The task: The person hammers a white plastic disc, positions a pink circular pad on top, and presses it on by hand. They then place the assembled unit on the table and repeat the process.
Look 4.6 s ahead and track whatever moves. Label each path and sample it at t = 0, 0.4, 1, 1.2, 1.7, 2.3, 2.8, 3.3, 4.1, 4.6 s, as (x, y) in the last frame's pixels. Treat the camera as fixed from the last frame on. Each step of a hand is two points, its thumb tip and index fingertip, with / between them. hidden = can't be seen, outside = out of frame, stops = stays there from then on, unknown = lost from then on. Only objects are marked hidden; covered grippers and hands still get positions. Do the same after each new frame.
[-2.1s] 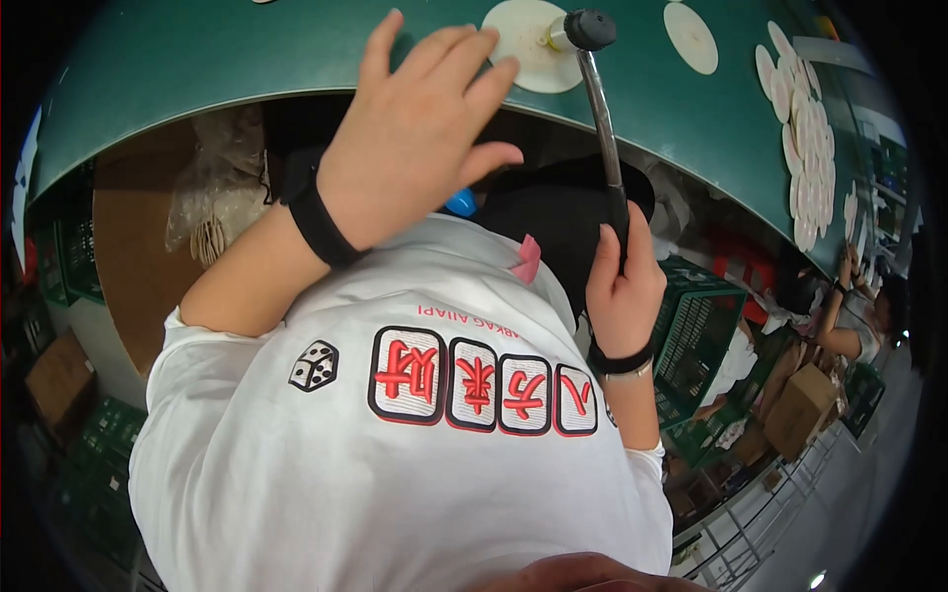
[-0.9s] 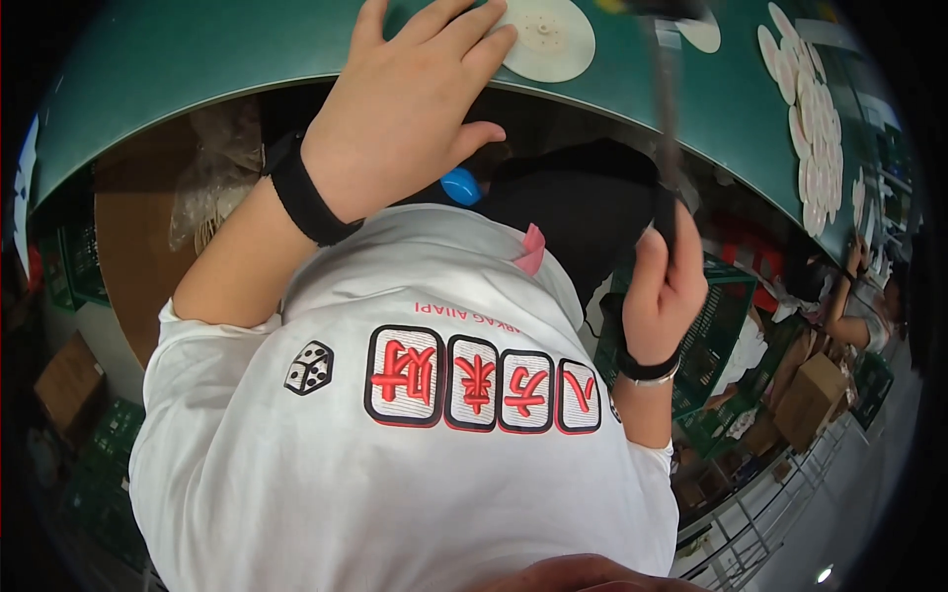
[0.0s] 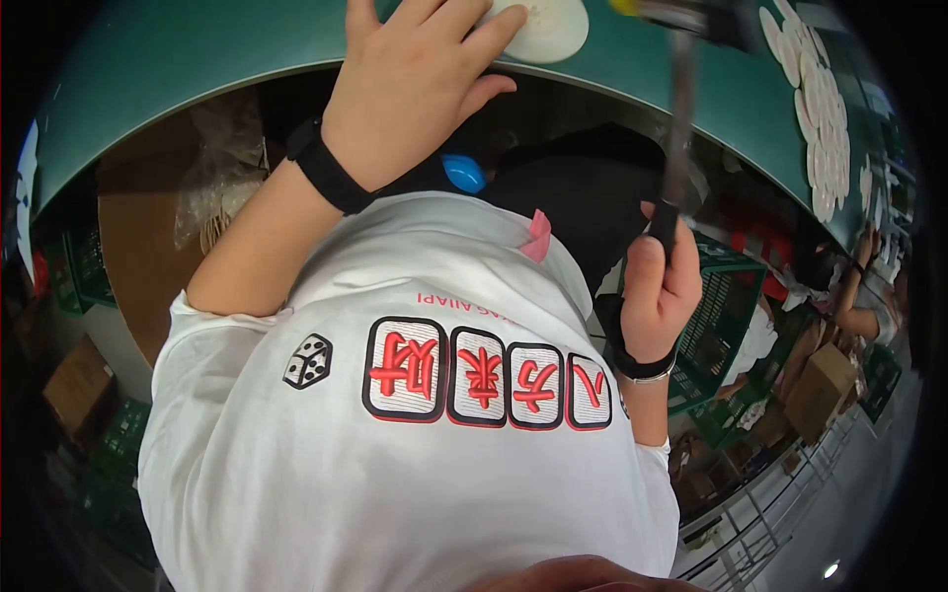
mallet with black grip and yellow tip: (678, 141) (741, 92) (753, 99) (758, 105) (838, 185) (685, 107) (669, 53) (578, 58) (587, 74) (602, 76)
white plastic disc with pink pad: (538, 21) (578, 82) (575, 120) (577, 120) (793, 108) stops
left hand: (495, 97)/(507, 13) (563, 58)/(555, 64) (562, 70)/(576, 111) (566, 78)/(581, 110) (568, 76)/(574, 73) (505, 99)/(496, 13) (504, 112)/(494, 16) (499, 112)/(498, 15) (473, 71)/outside (516, 91)/outside
right hand: (643, 233)/(648, 207) (648, 168)/(653, 160) (656, 162)/(669, 147) (658, 167)/(674, 152) (787, 155)/(788, 172) (662, 199)/(650, 178) (650, 165)/(665, 119) (608, 162)/(621, 123) (632, 185)/(653, 145) (620, 172)/(632, 138)

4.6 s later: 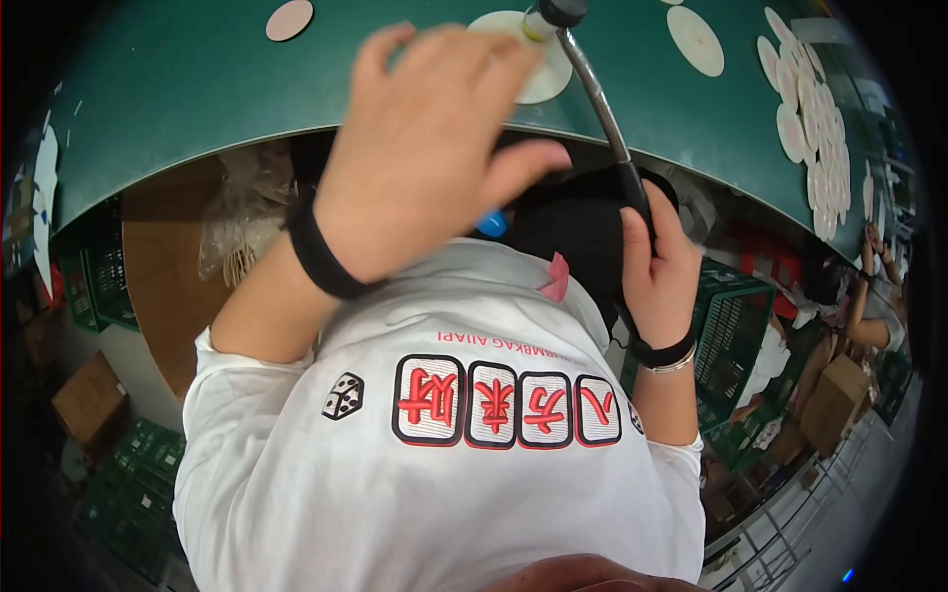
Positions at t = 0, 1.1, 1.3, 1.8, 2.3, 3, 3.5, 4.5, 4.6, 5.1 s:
mallet with black grip and yellow tip: (610, 126) (631, 147) (678, 160) (608, 178) (722, 183) (718, 114) (724, 118) (706, 115) (714, 119) (615, 134)
white plastic disc with pink pad: (520, 56) (520, 56) (520, 56) (520, 56) (522, 87) (594, 181) (597, 190) (588, 192) (585, 169) (501, 67)
left hand: (534, 153)/(529, 54) (519, 152)/(506, 64) (520, 146)/(512, 69) (497, 167)/(507, 77) (492, 134)/(513, 88) (542, 134)/(560, 156) (564, 163)/(574, 170) (554, 170)/(566, 171) (553, 160)/(564, 155) (435, 103)/(472, 71)
right hand: (628, 218)/(639, 185) (656, 248)/(671, 214) (653, 255)/(670, 223) (628, 271)/(643, 236) (656, 275)/(668, 247) (636, 197)/(649, 194) (642, 200)/(655, 194) (640, 190)/(646, 196) (650, 191)/(648, 199) (628, 232)/(620, 220)

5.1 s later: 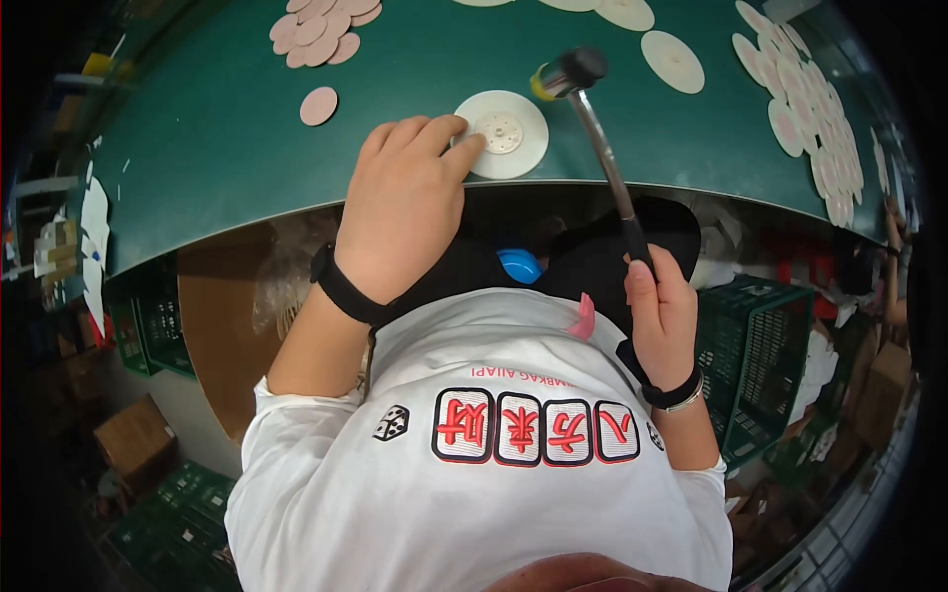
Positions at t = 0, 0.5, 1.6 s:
left hand: (450, 174)/(476, 142) (450, 190)/(486, 146) (485, 192)/(489, 152)
right hand: (635, 264)/(629, 254) (636, 279)/(642, 234) (638, 290)/(641, 269)

